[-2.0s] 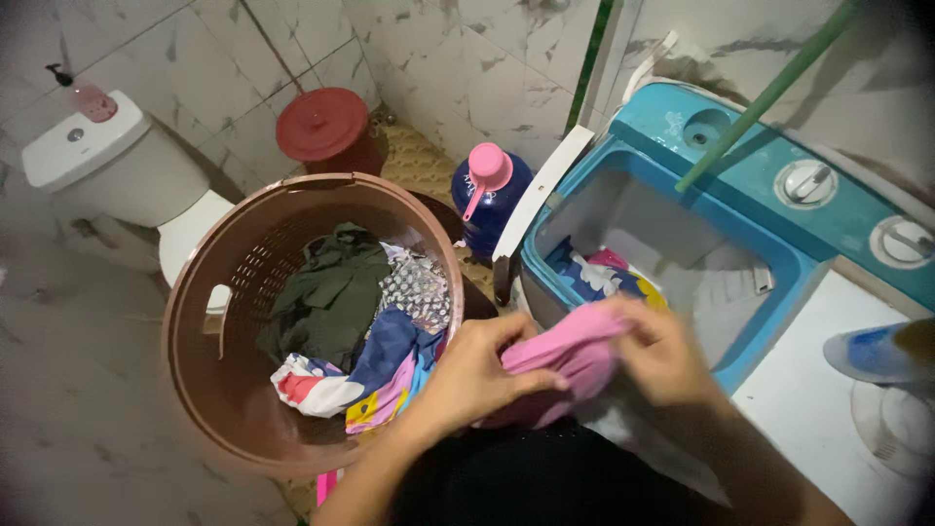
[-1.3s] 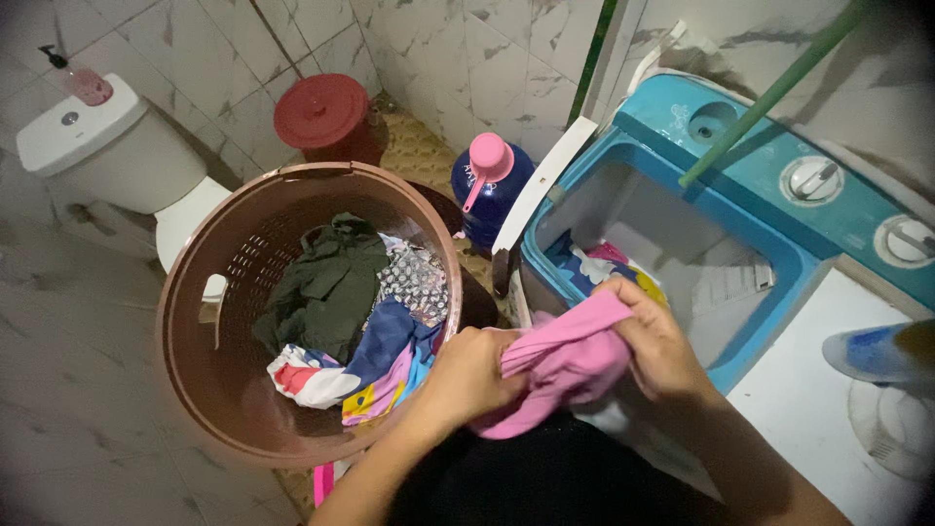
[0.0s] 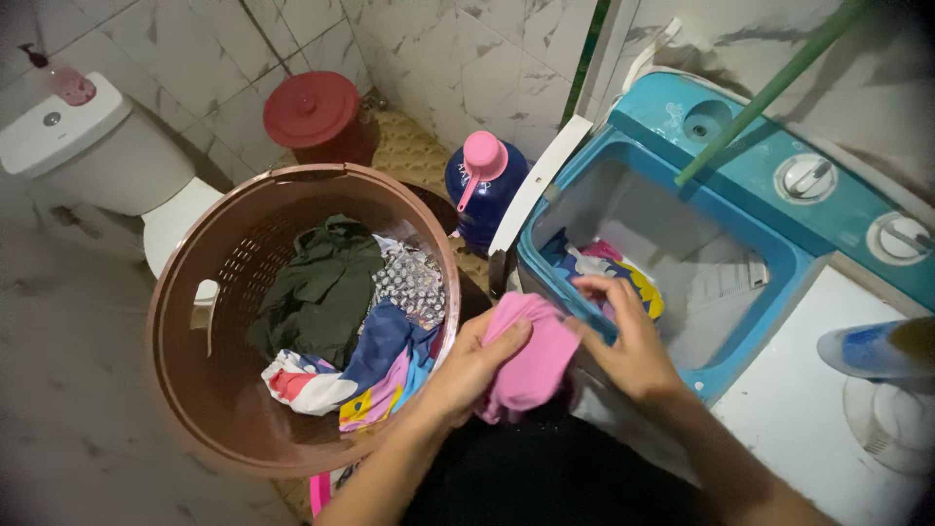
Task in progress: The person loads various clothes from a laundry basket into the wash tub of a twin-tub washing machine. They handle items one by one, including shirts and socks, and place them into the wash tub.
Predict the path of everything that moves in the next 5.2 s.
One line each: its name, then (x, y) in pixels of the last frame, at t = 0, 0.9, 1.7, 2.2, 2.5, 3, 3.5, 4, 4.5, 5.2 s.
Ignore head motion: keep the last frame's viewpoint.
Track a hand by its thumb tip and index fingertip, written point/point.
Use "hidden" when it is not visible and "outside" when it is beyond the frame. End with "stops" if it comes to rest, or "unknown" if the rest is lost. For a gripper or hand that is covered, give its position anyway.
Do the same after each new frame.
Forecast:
pink garment: (529, 355) (576, 371) (610, 341) (790, 311) (602, 276) stops
left hand: (525, 328)/(544, 323) (585, 360)/(572, 332) (672, 338)/(654, 269) (629, 286)/(634, 253) (657, 311)/(648, 251) (578, 339)/(567, 284) (352, 363)/(334, 337) (281, 358)/(267, 335) (282, 363)/(261, 333) (332, 350)/(309, 313)
right hand: (579, 331)/(580, 292) (590, 387)/(579, 324) (656, 353)/(664, 318) (763, 324)/(759, 306) (683, 350)/(730, 287) (597, 336)/(612, 273) (414, 342)/(380, 320) (377, 335)/(358, 330) (379, 348)/(366, 355) (460, 270)/(450, 212)

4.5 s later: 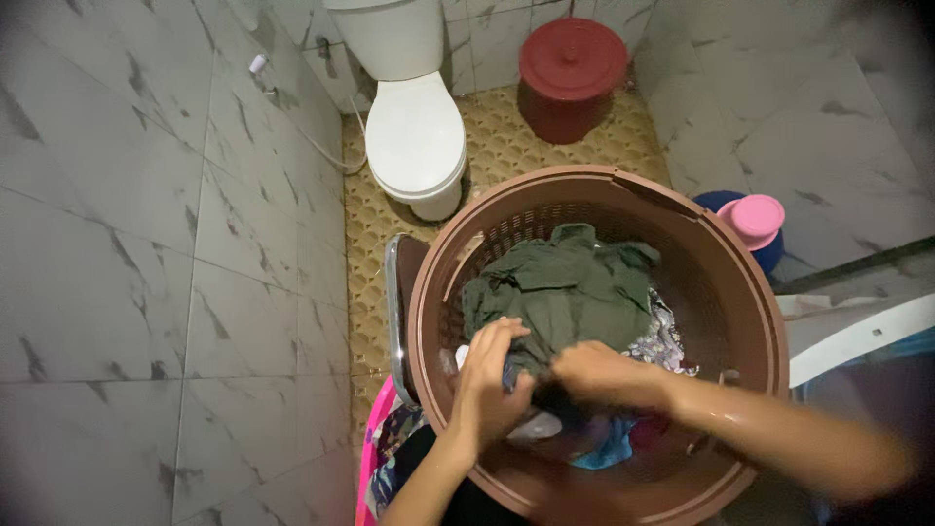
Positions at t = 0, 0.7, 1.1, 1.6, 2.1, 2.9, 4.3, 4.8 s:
olive green garment: (558, 300) (733, 403) (797, 489) outside outside (891, 465) stops
black and pink floral garment: (657, 339) (657, 339) (657, 339) (657, 339) (657, 339) (657, 339) (657, 339) (601, 299)
left hand: (523, 371)/(522, 330) (643, 441)/(652, 394) outside outside outside outside (510, 344)/(506, 309) (520, 353)/(511, 317)
right hand: (571, 384)/(550, 378) outside outside outside outside outside (580, 364)/(555, 355) (573, 360)/(578, 313)

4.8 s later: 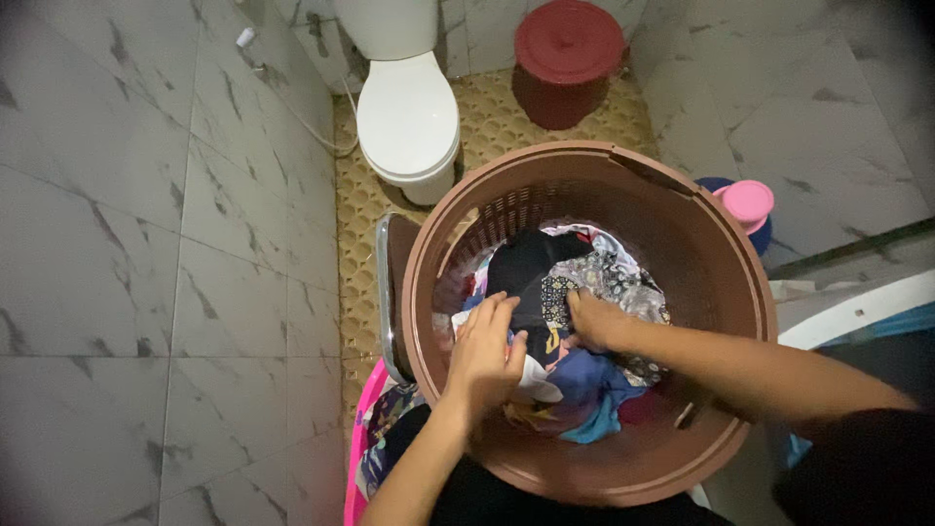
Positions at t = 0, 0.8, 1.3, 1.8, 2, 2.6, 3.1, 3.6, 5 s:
black and pink floral garment: (599, 285) (609, 332) (823, 367) (863, 500) outside outside outside outside outside
left hand: (519, 335)/(510, 299) (581, 387)/(563, 315) (635, 405)/(640, 359) outside/(870, 496) outside/(827, 460) outside outside outside outside
right hand: (569, 348)/(575, 300) (646, 333)/(639, 339) (925, 447)/outside outside outside outside outside outside outside

